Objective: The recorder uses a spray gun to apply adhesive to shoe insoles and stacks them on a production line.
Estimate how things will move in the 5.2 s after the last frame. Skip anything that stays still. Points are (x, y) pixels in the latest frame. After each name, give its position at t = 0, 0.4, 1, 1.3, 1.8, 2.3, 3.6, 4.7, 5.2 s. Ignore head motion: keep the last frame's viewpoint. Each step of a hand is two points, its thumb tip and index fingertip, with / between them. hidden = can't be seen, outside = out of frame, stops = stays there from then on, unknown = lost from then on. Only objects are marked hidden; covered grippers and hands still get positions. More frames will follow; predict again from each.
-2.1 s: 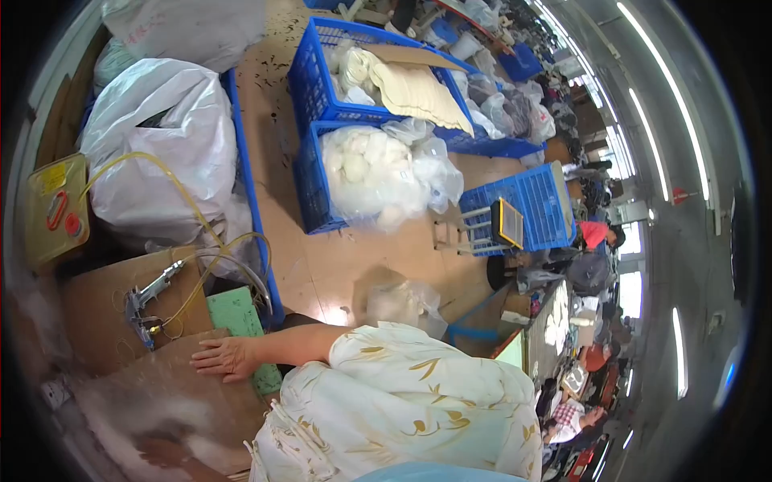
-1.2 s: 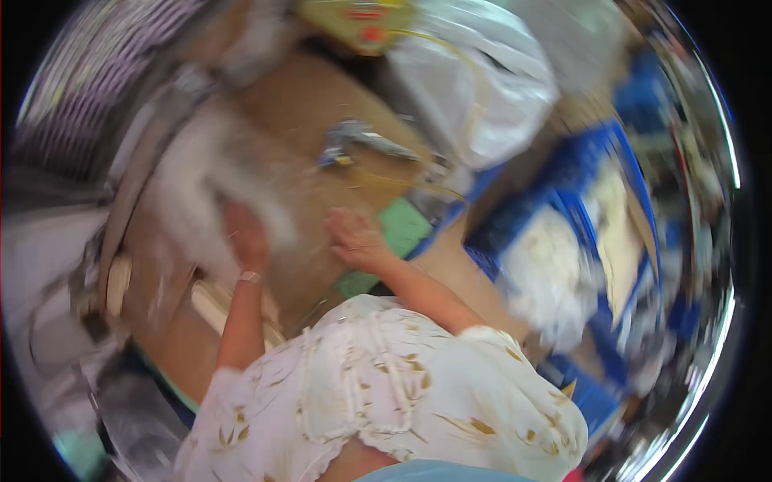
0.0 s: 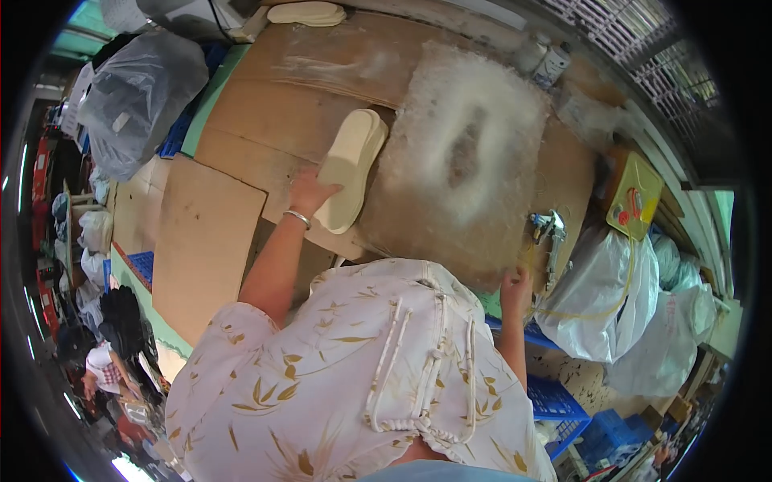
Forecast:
metal spray gun: (551, 236) (548, 227) (583, 266) (605, 223) (554, 184) (534, 234) (559, 148) (549, 257) (544, 219)
cream shoe insole: (346, 169) (330, 146) (361, 156) (406, 183) (397, 182) (399, 188) (390, 197) (465, 159) (460, 165)
left hand: (336, 190)/(315, 171) (311, 157)/(314, 153) (339, 174)/(339, 167) (381, 194)/(384, 187) (376, 197)/(379, 190) (377, 198)/(378, 193) (372, 211)/(377, 208) (451, 157)/(453, 152) (436, 209)/(435, 212)
right hand: (508, 274)/(519, 269) (551, 248)/(564, 246) (584, 272)/(577, 265) (597, 228)/(586, 224) (553, 178)/(545, 180) (533, 230)/(523, 228) (551, 149)/(547, 170) (546, 260)/(534, 259) (530, 232)/(523, 233)

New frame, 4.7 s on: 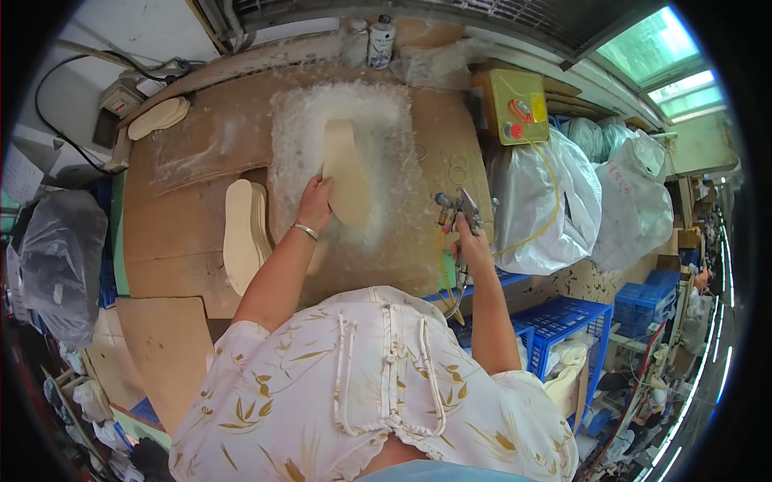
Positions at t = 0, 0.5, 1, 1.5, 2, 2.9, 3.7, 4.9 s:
metal spray gun: (463, 212) (432, 185) (383, 170) (386, 164) (394, 174) (388, 199) (386, 215) (385, 242)
left hand: (332, 177)/(333, 173) (345, 229)/(347, 232) (347, 228)/(348, 230) (347, 229)/(348, 232) (349, 230)/(351, 234) (346, 234)/(352, 235) (346, 236)/(353, 235) (347, 243)/(351, 237)
right hand: (462, 217)/(452, 222) (424, 204)/(420, 209) (377, 186)/(384, 191) (376, 179)/(385, 183) (387, 189)/(393, 195) (382, 215)/(391, 219) (380, 231)/(389, 231) (380, 259)/(390, 257)

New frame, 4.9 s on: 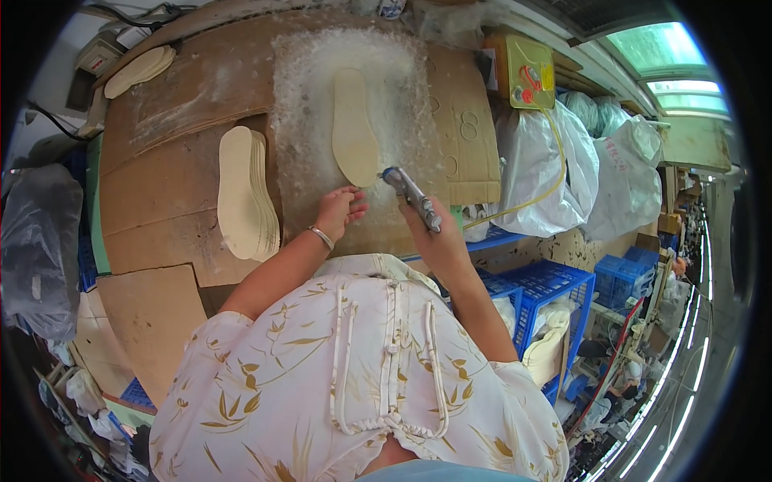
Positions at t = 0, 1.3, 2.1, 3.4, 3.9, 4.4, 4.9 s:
metal spray gun: (411, 195) (417, 226) (433, 201) (455, 191) (432, 186) (437, 177) (466, 157)
cream shoe insole: (353, 129) (353, 129) (353, 129) (354, 130) (358, 83) (115, 332) (161, 435)
left hand: (352, 197)/(356, 190) (352, 201)/(354, 191) (353, 192)/(357, 188) (347, 183)/(351, 185) (348, 112)/(354, 108) (147, 334)/(144, 332) (185, 430)/(183, 430)
right hand: (406, 213)/(415, 211) (414, 243)/(424, 242) (427, 217)/(433, 210) (453, 206)/(449, 203) (434, 198)/(432, 197) (438, 189)/(435, 187) (481, 176)/(468, 181)

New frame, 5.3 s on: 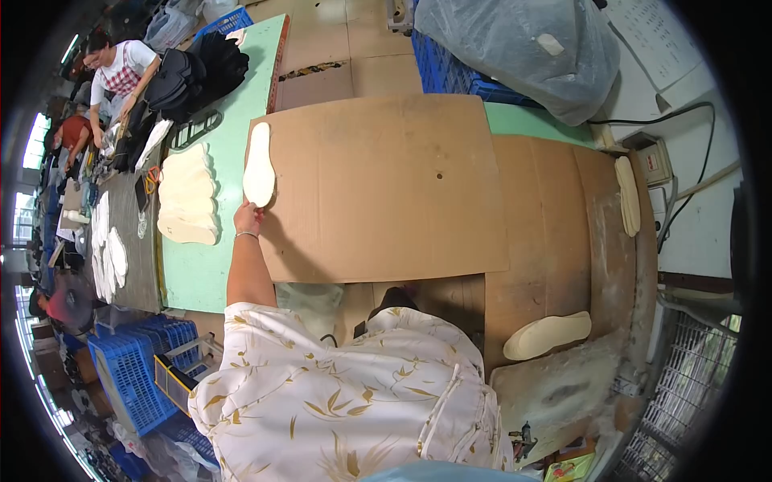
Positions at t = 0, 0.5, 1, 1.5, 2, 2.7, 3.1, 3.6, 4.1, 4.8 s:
metal spray gun: (523, 440) (516, 445) (507, 461) (508, 462) (503, 479) (565, 450) (565, 449) (561, 448) (553, 450) (541, 454)
cream shoe insole: (259, 165) (285, 180) stops
cream shoe insole: (546, 335) (546, 335) (553, 328) (570, 368) (570, 393) (560, 387) stops
left hand: (254, 203)/(254, 196) (339, 199)/(335, 191) (522, 320)/(527, 303) (548, 353)/(549, 345) (548, 387)/(549, 382) (527, 388)/(522, 388) stops
right hand: (515, 450)/(511, 441) (506, 444)/(505, 441) (500, 462)/(502, 457) (500, 463)/(504, 458) (496, 478)/(499, 473) (559, 451)/(552, 451) (561, 448)/(552, 450) (556, 447)/(551, 448) (548, 451)/(542, 452) (536, 456)/(531, 457)

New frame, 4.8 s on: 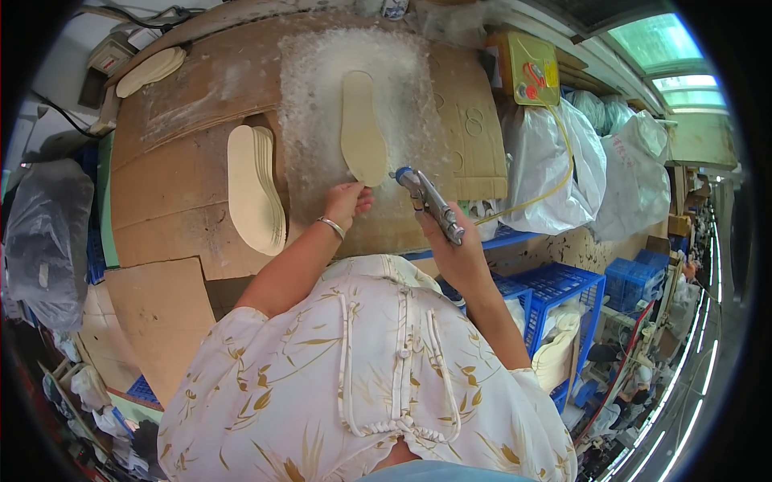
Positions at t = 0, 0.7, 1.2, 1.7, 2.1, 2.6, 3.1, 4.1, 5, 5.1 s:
metal spray gun: (429, 201) (436, 226) (441, 241) (447, 248) (445, 255) (458, 228) (457, 210) (347, 259) (357, 255) (358, 250)
cream shoe insole: (362, 129) (362, 129) (361, 128) (362, 129) (362, 129) (362, 128) (283, 126) (173, 417) (190, 415) (190, 415)
left hand: (363, 184)/(365, 187) (361, 184)/(364, 187) (361, 187)/(363, 186) (359, 195)/(362, 187) (358, 193)/(361, 187) (363, 182)/(363, 182) (287, 188)/(285, 186) (192, 418)/(189, 419) (239, 401)/(249, 398) (243, 399)/(253, 393)
right hand: (425, 218)/(432, 219) (432, 245)/(440, 242) (436, 260)/(445, 257) (439, 268)/(447, 265) (439, 271)/(447, 269) (453, 247)/(457, 240) (456, 227)/(450, 227) (348, 267)/(360, 269) (357, 265)/(366, 260) (355, 262)/(364, 255)

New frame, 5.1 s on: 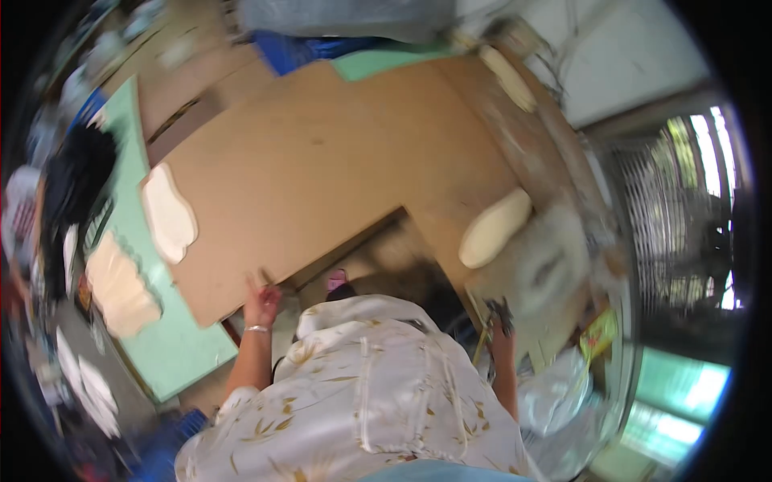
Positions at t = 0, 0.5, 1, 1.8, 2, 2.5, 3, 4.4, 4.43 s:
metal spray gun: (501, 316) (497, 322) (499, 323) (512, 343) (514, 355) (514, 345) (529, 374) (570, 323) (571, 323)
cream shoe insole: (495, 228) (495, 228) (495, 228) (496, 222) (488, 220) (536, 245) (546, 275) (539, 275) (539, 275)
brown cardboard sheet: (275, 187) (274, 180) (280, 188) (313, 173) stops
left hand: (243, 277)/(258, 286) (231, 277)/(235, 273) (242, 284)/(246, 279) (473, 232)/(460, 218) (463, 225)/(454, 212) (508, 248)/(508, 235) (525, 275)/(524, 271) (504, 295)/(498, 299) (503, 295)/(498, 298)
right hand: (496, 319)/(494, 320) (492, 326)/(486, 334) (496, 326)/(492, 334) (507, 347)/(498, 353) (509, 358)/(501, 360) (510, 353)/(507, 353) (524, 377)/(519, 377) (567, 327)/(562, 331) (567, 327)/(562, 331)

